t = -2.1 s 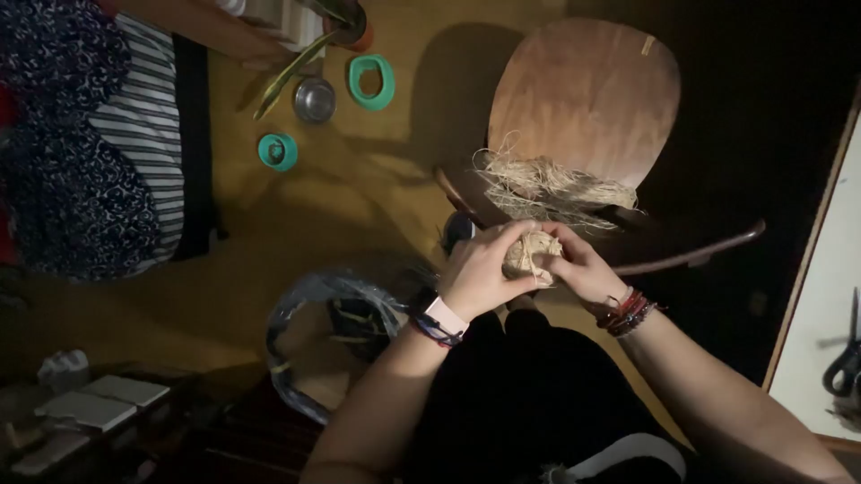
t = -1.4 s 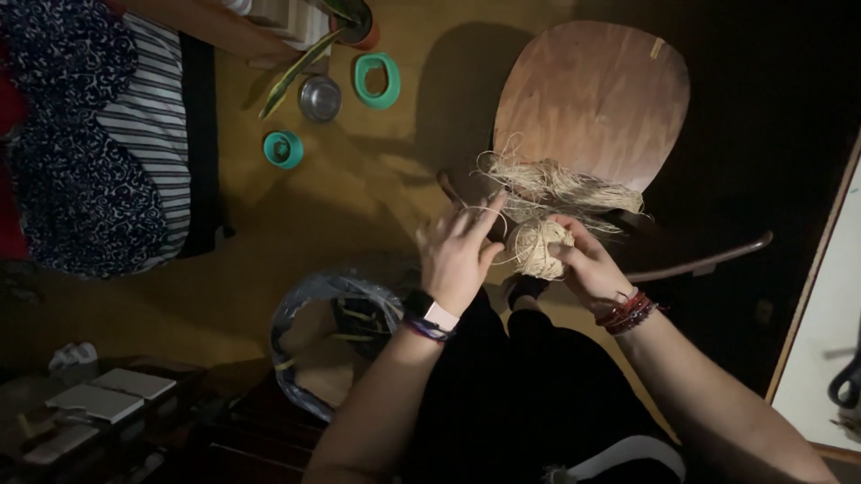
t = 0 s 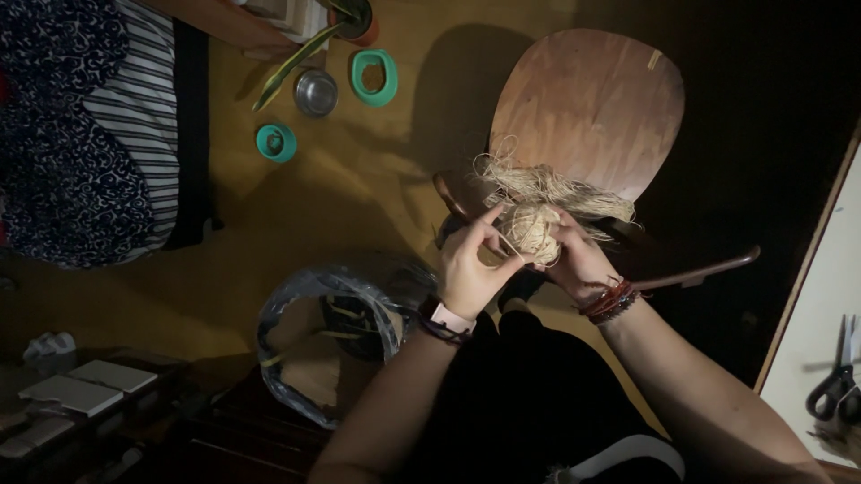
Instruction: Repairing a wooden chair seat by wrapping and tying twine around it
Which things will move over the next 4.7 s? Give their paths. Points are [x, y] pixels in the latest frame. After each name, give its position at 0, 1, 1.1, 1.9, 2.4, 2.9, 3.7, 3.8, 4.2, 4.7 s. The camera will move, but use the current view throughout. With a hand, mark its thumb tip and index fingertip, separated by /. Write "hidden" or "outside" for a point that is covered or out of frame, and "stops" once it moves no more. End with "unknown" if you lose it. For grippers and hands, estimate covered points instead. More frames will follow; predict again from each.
ball of beige twine: [533, 233] [523, 215] [520, 215] [521, 253] [525, 254] [524, 236] [562, 198] [570, 196] [547, 252] [543, 239]
left hand: [535, 255]/[504, 216] [535, 286]/[533, 258] [526, 266]/[504, 228] [523, 269]/[497, 238] [537, 266]/[507, 236] [524, 248]/[504, 218] [544, 226]/[532, 193] [565, 245]/[554, 221] [552, 218]/[542, 188] [507, 248]/[502, 204]
right hand: [544, 225]/[533, 203] [536, 206]/[526, 196] [536, 212]/[531, 195] [521, 272]/[512, 229] [525, 281]/[512, 221] [520, 254]/[528, 213] [559, 199]/[582, 174] [577, 197]/[594, 170] [548, 257]/[550, 216] [562, 245]/[559, 205]

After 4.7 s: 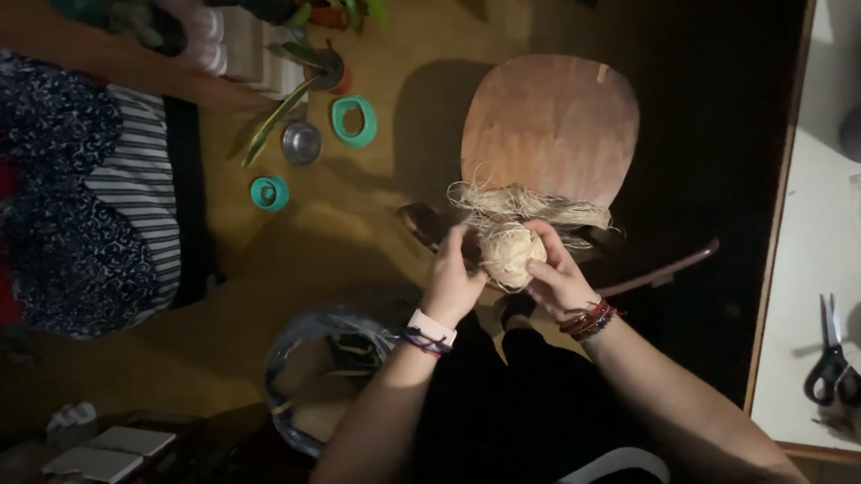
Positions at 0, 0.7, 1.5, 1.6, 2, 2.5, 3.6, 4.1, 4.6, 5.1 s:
ball of beige twine: [513, 255] [502, 225] [496, 268] [513, 252] [550, 254] [632, 340] [756, 376] [807, 409] [801, 383] [743, 342]
left hand: [482, 268]/[471, 227] [490, 256]/[475, 216] [488, 219]/[488, 227] [487, 215]/[480, 217] [445, 177]/[429, 177] [575, 352]/[622, 288] [685, 399]/[784, 299] [664, 289]/[695, 251] [688, 322]/[679, 323] [723, 446]/[755, 302]
right hand: [528, 259]/[523, 221] [505, 227]/[513, 192] [487, 283]/[496, 221] [500, 264]/[518, 204] [537, 268]/[563, 212] [619, 369]/[667, 306] [779, 403]/[787, 332] outside/[820, 346] outside/[832, 334] [762, 352]/[783, 306]

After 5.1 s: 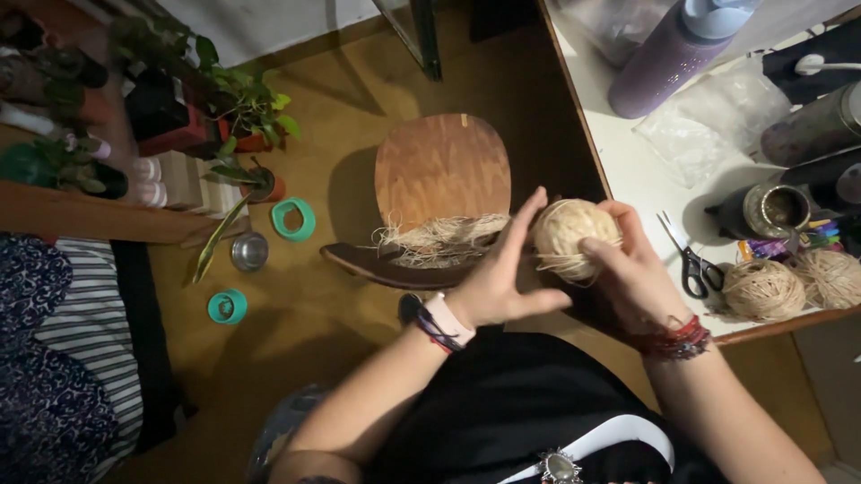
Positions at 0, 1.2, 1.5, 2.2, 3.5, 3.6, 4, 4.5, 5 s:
ball of beige twine: [576, 239] [555, 258] [574, 254] [601, 239] [601, 238] [588, 226] [570, 261] [547, 282] [579, 207]
left hand: [571, 305]/[544, 195] [563, 286]/[533, 171] [562, 294]/[556, 199] [544, 253]/[539, 265] [542, 276]/[546, 282] [573, 291]/[579, 303] [559, 284]/[584, 276] [522, 207]/[526, 216] [554, 287]/[553, 301]
right hand: [584, 238]/[591, 206] [555, 312]/[545, 219] [568, 296]/[579, 222] [603, 245]/[600, 204] [611, 267]/[627, 201] [583, 254]/[613, 188] [562, 299]/[570, 222] [550, 328]/[546, 243] [574, 236]/[616, 165]

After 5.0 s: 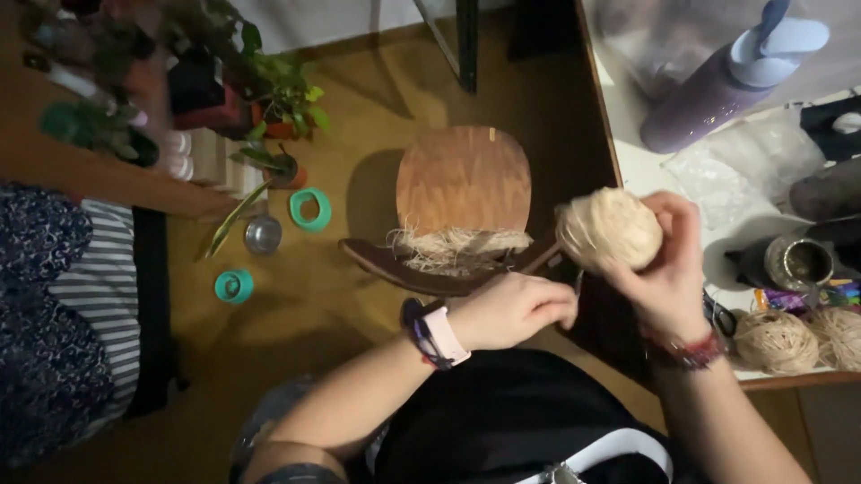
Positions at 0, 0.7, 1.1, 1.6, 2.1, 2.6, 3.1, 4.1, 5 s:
ball of beige twine: [609, 231] [573, 224] [564, 215] [540, 256] [581, 222] [550, 230] [484, 234] [411, 214] [432, 232]
left hand: [575, 307]/[572, 321] [553, 314]/[546, 331] [521, 300]/[530, 304] [511, 285]/[512, 284] [500, 276]/[514, 283] [517, 299]/[528, 302] [462, 270]/[480, 267] [398, 195]/[409, 192] [419, 245]/[424, 249]
right hand: [601, 259]/[652, 194] [568, 248]/[592, 189] [566, 237]/[592, 182] [551, 284]/[544, 204] [595, 235]/[582, 200] [546, 254]/[575, 197] [487, 266]/[493, 208] [412, 230]/[408, 186] [437, 233]/[435, 221]

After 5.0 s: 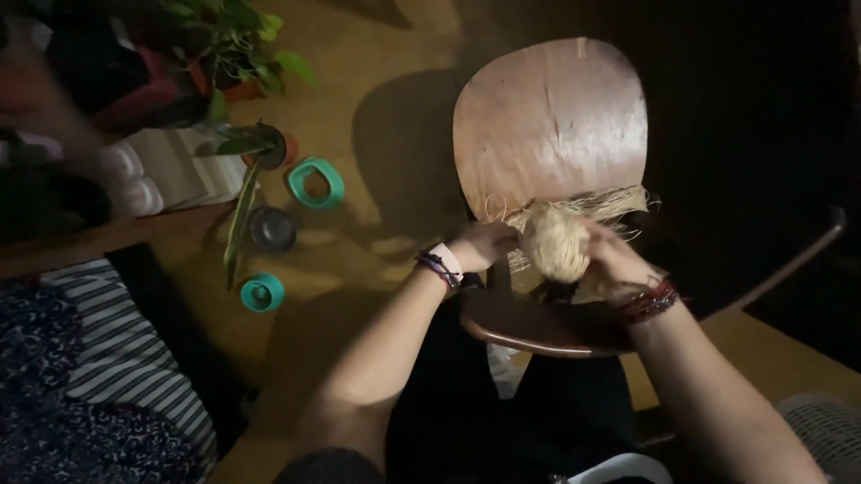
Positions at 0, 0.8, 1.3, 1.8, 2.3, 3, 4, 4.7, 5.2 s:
ball of beige twine: [557, 242] [565, 198] [578, 184] [562, 235] [541, 285] [605, 292] [568, 307] [558, 349] [560, 348]
black-handled scissors: outside outside outside outside outside outside outside [633, 292] [575, 293]
left hand: [519, 244]/[521, 243] [488, 217]/[483, 195] [505, 256]/[502, 249] [574, 229]/[558, 193] [554, 258]/[558, 272] [615, 279]/[639, 280] [587, 289]/[565, 276] [578, 336]/[559, 309] [582, 344]/[562, 311]
right hand: [573, 249]/[549, 219] [553, 210]/[566, 175] [572, 188]/[592, 156] [559, 251]/[569, 210] [660, 300]/[668, 256] outside outside [642, 313]/[638, 306] [565, 304]/[582, 307]

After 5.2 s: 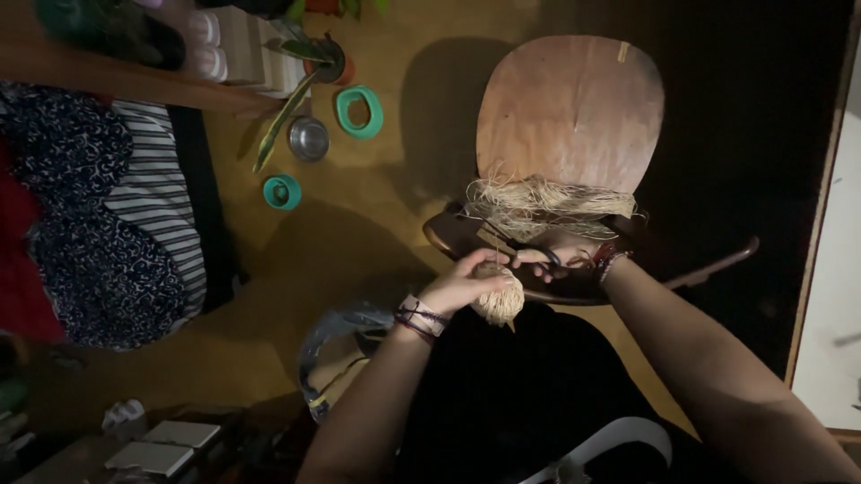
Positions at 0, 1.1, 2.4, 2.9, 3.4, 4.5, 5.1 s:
ball of beige twine: [498, 294] [533, 296] outside outside outside hidden hidden
black-handled scissors: [525, 251] [613, 258] [840, 351] [853, 360] [853, 360] hidden hidden
left hand: [512, 288]/[509, 262] [555, 291]/[554, 260] outside outside [624, 243]/[630, 230] [499, 168]/[498, 179] [478, 172]/[484, 177]
right hand: [515, 259]/[530, 270] [586, 277]/[604, 279] [796, 377]/[840, 370] [788, 351]/[846, 341] [664, 287]/[675, 251] [499, 222]/[497, 205] [540, 193]/[542, 195]

